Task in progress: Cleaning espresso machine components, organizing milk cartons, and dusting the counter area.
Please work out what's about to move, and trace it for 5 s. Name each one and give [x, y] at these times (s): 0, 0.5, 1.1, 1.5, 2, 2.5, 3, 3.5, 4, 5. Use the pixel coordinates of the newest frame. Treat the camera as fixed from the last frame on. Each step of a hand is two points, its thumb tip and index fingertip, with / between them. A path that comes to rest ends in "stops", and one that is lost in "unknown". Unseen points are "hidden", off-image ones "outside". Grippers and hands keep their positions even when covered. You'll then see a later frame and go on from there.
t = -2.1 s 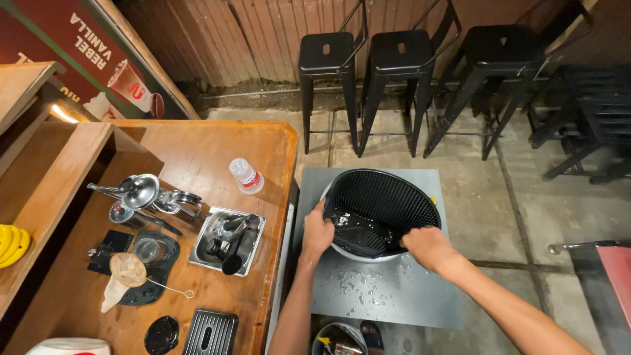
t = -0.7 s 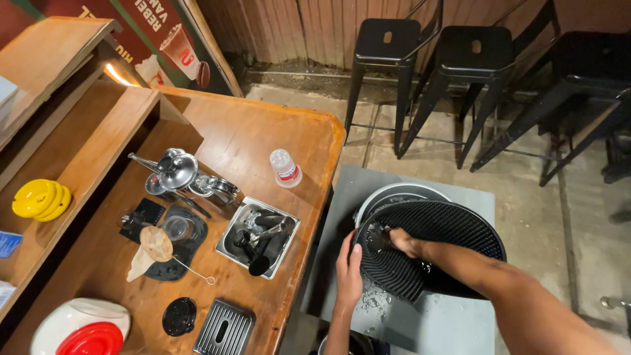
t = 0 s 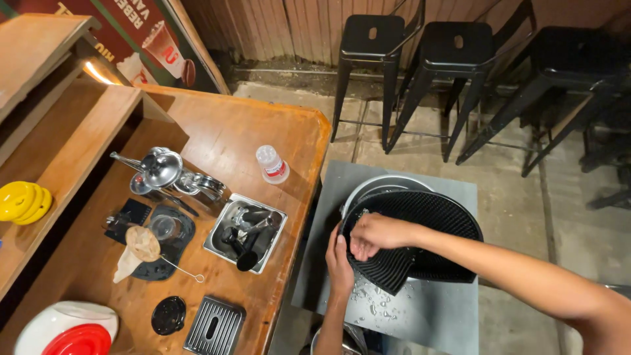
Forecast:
left hand: [341, 239]/[344, 224] [341, 236]/[343, 222] [342, 240]/[346, 225] [342, 242]/[345, 226] [359, 242]/[349, 224] [387, 238]/[388, 228] [405, 242]/[399, 240] [388, 213]/[389, 217] [395, 218]/[397, 221] [419, 199]/[424, 199]
right hand: [355, 232]/[357, 253] [373, 233]/[371, 243] [361, 241]/[366, 253] [383, 264]/[382, 261] [374, 220]/[376, 230] [382, 222]/[388, 232] [453, 241]/[452, 242] [401, 212]/[403, 222] [404, 222]/[393, 220] [413, 210]/[409, 206]

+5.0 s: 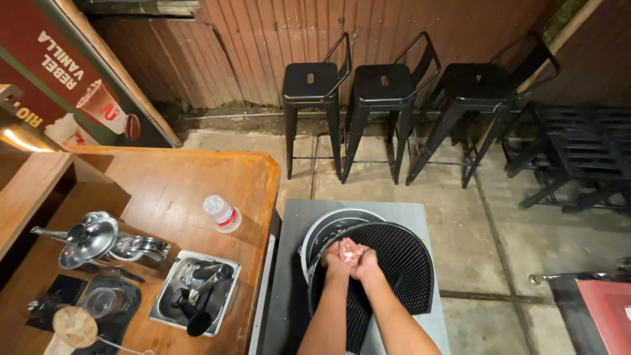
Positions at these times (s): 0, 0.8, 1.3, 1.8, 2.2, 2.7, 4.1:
black rubber bar mat: [383, 271] [383, 271] [383, 271] [373, 288] [372, 313] [372, 313] [340, 289]
left hand: [362, 232]/[367, 232] [376, 308]/[367, 323] [340, 310]/[343, 303] [328, 286]/[330, 301] [311, 314]/[318, 274] [298, 320]/[305, 285] [331, 296]/[306, 297]
right hand: [359, 243]/[354, 240] [396, 281]/[389, 295] [383, 294]/[377, 284] [378, 269]/[391, 294] [386, 281]/[372, 281] [404, 280]/[393, 274] [392, 288]/[384, 259]

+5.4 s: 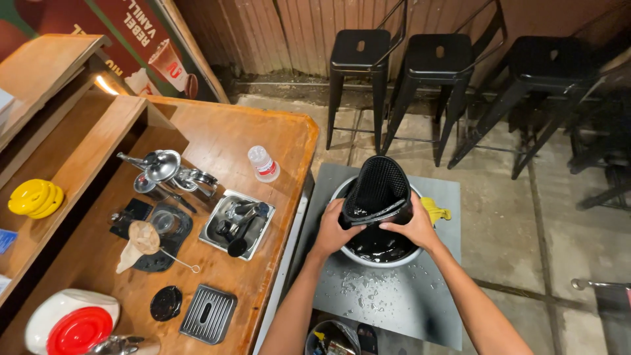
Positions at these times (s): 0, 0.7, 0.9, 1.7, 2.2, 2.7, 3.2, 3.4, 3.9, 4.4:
black rubber bar mat: [378, 199] [384, 192] [387, 188] [415, 157] [412, 155] [409, 165] [397, 178] [399, 176] [401, 174] [407, 173]
left hand: [366, 229]/[355, 201] [367, 203]/[362, 196] [368, 191]/[362, 180] [384, 159]/[371, 139] [378, 153]/[361, 131] [380, 190]/[355, 124] [359, 185]/[358, 170] [357, 185]/[355, 172] [361, 179]/[361, 168] [363, 180]/[359, 169]
right hand: [378, 226]/[402, 184] [378, 212]/[398, 196] [396, 203]/[426, 164] [412, 191]/[437, 161] [416, 184]/[436, 165] [421, 189]/[436, 181] [431, 184]/[439, 181] [431, 183]/[439, 180] stops

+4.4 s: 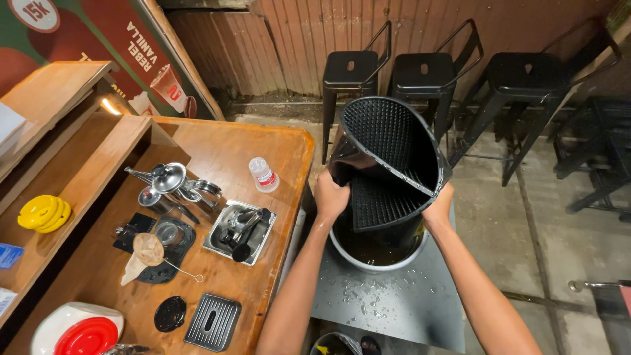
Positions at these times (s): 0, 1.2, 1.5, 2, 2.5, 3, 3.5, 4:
black rubber bar mat: [388, 176] [398, 179] [397, 182] [420, 173] [424, 184] [422, 191] [415, 185] [438, 165]
left hand: [349, 184]/[345, 174] [371, 168]/[358, 150] [372, 169]/[359, 148] [380, 171]/[378, 149] [402, 213]/[417, 188] [389, 249]/[404, 192] [366, 215]/[380, 189] [384, 225]/[384, 195]
right hand: [413, 184]/[421, 179] [411, 177]/[421, 188] [412, 178]/[422, 189] [402, 189]/[414, 187] [412, 188]/[412, 187] [440, 192]/[430, 190] [420, 196]/[423, 203] [412, 194]/[417, 202]

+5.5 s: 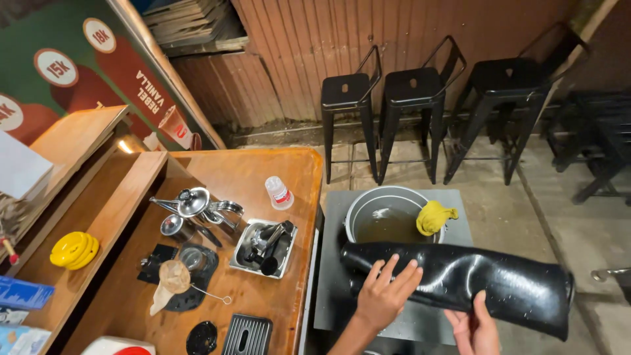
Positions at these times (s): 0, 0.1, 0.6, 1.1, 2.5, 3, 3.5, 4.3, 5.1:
black rubber bar mat: [458, 283] [451, 287] [410, 323] [408, 303] [403, 302] [400, 324] [400, 324] [415, 310] [421, 305]
gray plastic bucket: [393, 221] [393, 221] [393, 221] [393, 221] [393, 221] [393, 221] [393, 221] [403, 232] [399, 217]
left hand: [407, 286]/[418, 269] [400, 291]/[412, 274] [376, 330]/[388, 314] [379, 311]/[392, 296] [374, 343]/[363, 297] outside/[346, 351] outside [379, 259]/[376, 256] [373, 244]/[368, 241]

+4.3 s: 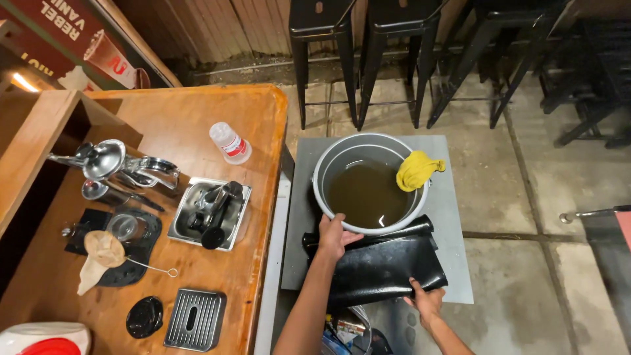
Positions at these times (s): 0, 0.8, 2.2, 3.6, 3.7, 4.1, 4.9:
black rubber bar mat: [380, 263] [387, 258] outside stops
gray plastic bucket: [371, 183] [366, 169] [355, 257] hidden hidden hidden hidden
left hand: [343, 215]/[341, 211] [338, 197]/[333, 194] outside outside outside outside outside
right hand: [413, 279]/[418, 282] [427, 239]/[443, 237] [325, 325]/[323, 295] outside outside outside outside

